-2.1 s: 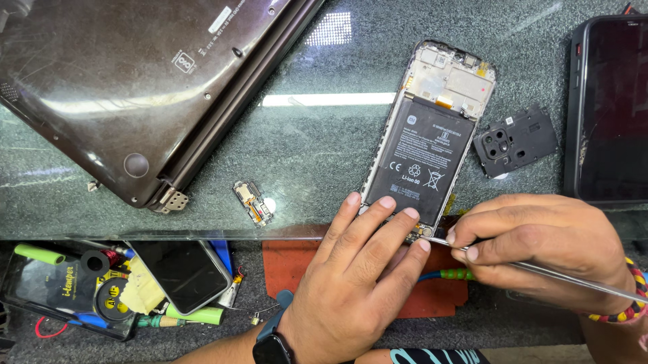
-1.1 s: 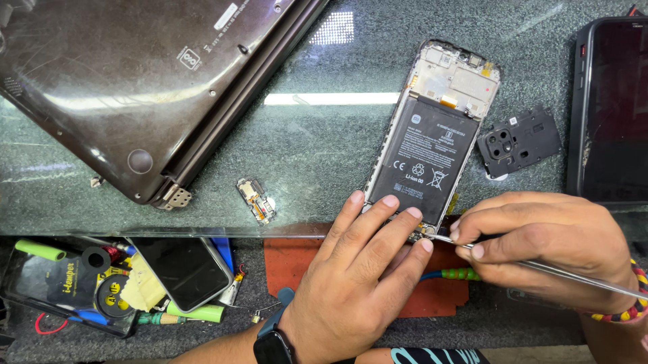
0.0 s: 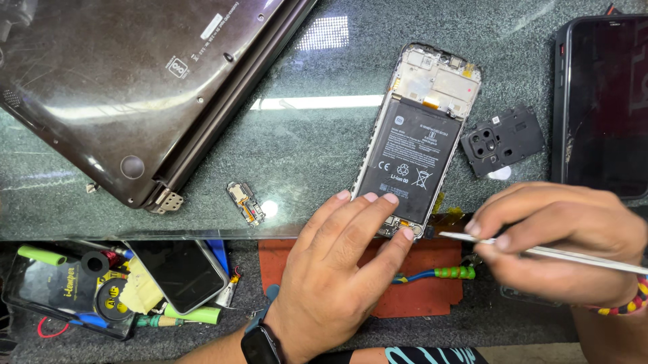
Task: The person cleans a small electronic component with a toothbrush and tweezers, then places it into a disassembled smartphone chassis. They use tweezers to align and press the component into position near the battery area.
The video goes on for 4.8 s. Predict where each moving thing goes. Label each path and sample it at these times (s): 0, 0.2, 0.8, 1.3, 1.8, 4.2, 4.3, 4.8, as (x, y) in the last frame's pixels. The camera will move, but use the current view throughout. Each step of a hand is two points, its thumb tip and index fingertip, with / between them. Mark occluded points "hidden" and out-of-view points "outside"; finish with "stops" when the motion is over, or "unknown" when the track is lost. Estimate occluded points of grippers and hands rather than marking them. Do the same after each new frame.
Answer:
metal tweezers: (547, 253) (539, 269) (541, 261) (546, 258) (554, 260) (546, 262) stops
left hand: (390, 261)/(406, 229) (391, 263)/(404, 231) (389, 261)/(393, 237) (388, 258)/(404, 228) (394, 252)/(408, 227) stops
right hand: (483, 251)/(508, 243) (458, 261)/(480, 252) (467, 255)/(491, 246) (469, 248)/(493, 238) (468, 246)/(488, 237) (466, 246)/(483, 238) stops

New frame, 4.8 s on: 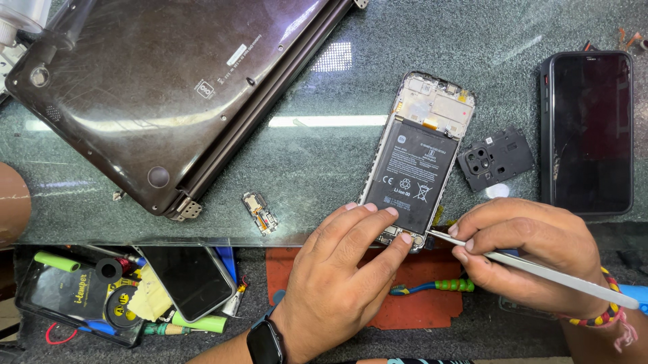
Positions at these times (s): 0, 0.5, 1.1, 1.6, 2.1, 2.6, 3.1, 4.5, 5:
disassembled smartphone chassis: (416, 164) (416, 164) (416, 163) (415, 159) (416, 169) (420, 184) (437, 176) (422, 181) (418, 182)
metal tweezers: (534, 268) (532, 267) (544, 262) (526, 271) (561, 273) (544, 283) hidden (440, 326) (440, 326)
blue and green toothbrush: (431, 285) (431, 285) (431, 285) (431, 285) (431, 285) (431, 285) (431, 285) (470, 258) (476, 249)
left hand: (395, 261)/(408, 237) (395, 261)/(408, 236) (393, 263)/(408, 236) (396, 265)/(410, 239) (394, 276)/(411, 249) (410, 285)/(411, 255) (399, 270)/(415, 253) (395, 270)/(413, 250) (393, 271)/(414, 253)
right hand: (460, 255)/(475, 246) (460, 256)/(475, 246) (472, 245)/(488, 237) (460, 267)/(480, 264) (484, 247)/(499, 241) (500, 225)/(499, 222) (494, 315)/(489, 295) (514, 284)/(463, 254) (515, 281)/(465, 247)

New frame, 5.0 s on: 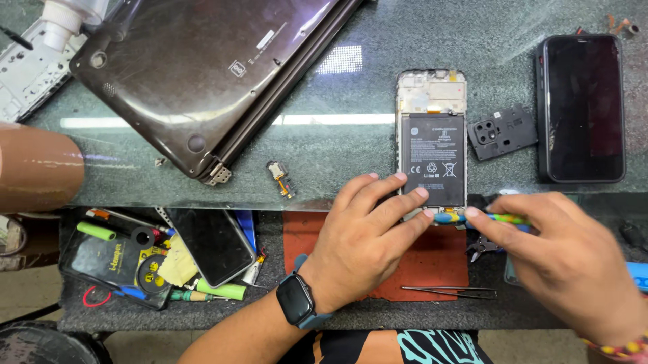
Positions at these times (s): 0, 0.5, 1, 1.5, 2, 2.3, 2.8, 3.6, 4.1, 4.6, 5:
blue and green toothbrush: (485, 218) (496, 220) (473, 275) (475, 253) (500, 271) (492, 229) (488, 227) (486, 223) (470, 223) (481, 217) (485, 220)
left hand: (410, 229)/(429, 211) (407, 229)/(425, 211) (409, 229)/(419, 213) (414, 227)/(411, 205) (402, 225)/(409, 211) (407, 220)/(418, 201) (405, 218)/(414, 199) (408, 219)/(410, 201) stops
right hand: (523, 247)/(475, 214) (525, 239)/(475, 210) (485, 289)/(476, 267) (473, 287)/(474, 268) (494, 282)/(491, 253) (510, 255)/(492, 221) (516, 247)/(484, 228) (512, 250)/(473, 223) (508, 252)/(469, 222) (519, 249)/(485, 223) (514, 250)/(474, 218)

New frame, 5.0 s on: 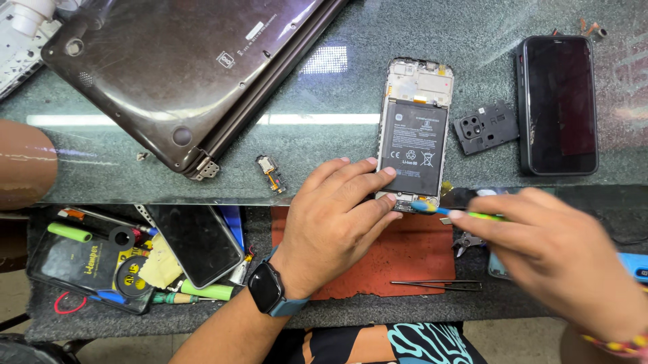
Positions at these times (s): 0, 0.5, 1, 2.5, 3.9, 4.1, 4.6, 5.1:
metal tweezers: (436, 285) (436, 285) (436, 285) (430, 292) (550, 169) (547, 168) (550, 182) (520, 211)
blue and green toothbrush: (466, 214) (461, 212) (470, 218) hidden (489, 279) stops
flat white packet: hidden hidden hidden hidden (302, 82) (209, 59) hidden hidden
left hand: (394, 214)/(390, 198) (395, 217)/(390, 198) (396, 220)/(391, 202) (390, 216)/(405, 197) (216, 209)/(244, 204) (205, 209)/(236, 193) (161, 169)/(171, 148) (290, 189)/(230, 117)
right hand: (492, 242)/(455, 212) (491, 242)/(457, 214) (481, 241)/(461, 215) (438, 303)/(441, 288) (498, 188)/(517, 168) (498, 186)/(515, 168) (491, 197)/(509, 178) (457, 213)/(474, 192)

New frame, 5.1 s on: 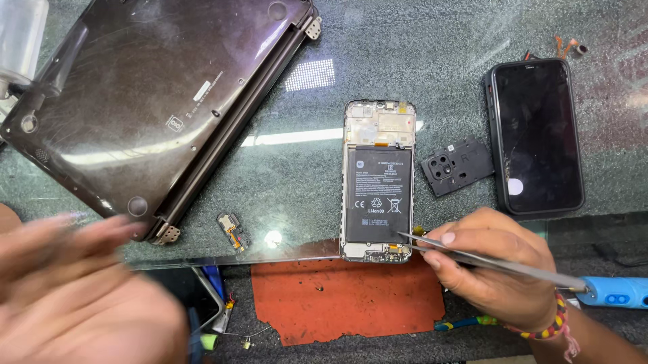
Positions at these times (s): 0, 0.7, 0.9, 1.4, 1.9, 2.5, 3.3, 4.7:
metal tweezers: (491, 262) (461, 303) (431, 304) (489, 272) (419, 316) (545, 267) (533, 258) (421, 319)
left hand: (229, 267)/(161, 198) (378, 268)/(344, 171) (377, 269)/(336, 164) (376, 275)/(331, 167) (375, 273)/(330, 164) (375, 275)/(331, 170) (380, 273)/(344, 184) (399, 276)/(347, 185)
right hand: (428, 257)/(443, 238) (422, 281)/(420, 278) (407, 291)/(406, 286) (426, 261)/(428, 244) (395, 293)/(392, 295) (515, 263)/(507, 252) (522, 271)/(498, 246) (412, 308)/(405, 298)

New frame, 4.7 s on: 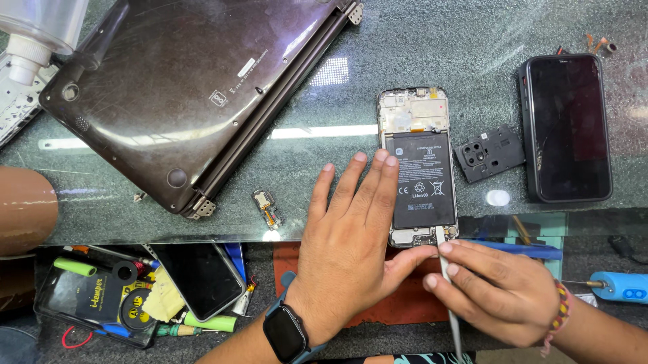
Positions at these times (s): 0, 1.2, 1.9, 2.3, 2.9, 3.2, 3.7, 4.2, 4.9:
metal tweezers: (450, 295) (565, 249) (502, 290) (519, 261) (516, 257) (546, 281) (403, 314) stops
blue plastic pry tool: (514, 250) (514, 250) (514, 250) (514, 250) (514, 250) (514, 250) (514, 250) (482, 249) (556, 316)
right hand: (440, 287)/(435, 275) (500, 240)/(513, 227) (472, 263)/(463, 253) (474, 251)/(475, 240) (479, 245)/(494, 230) (527, 288)/(530, 269) (460, 318)/(455, 287) (495, 263)/(490, 244) (569, 319)/(548, 260)

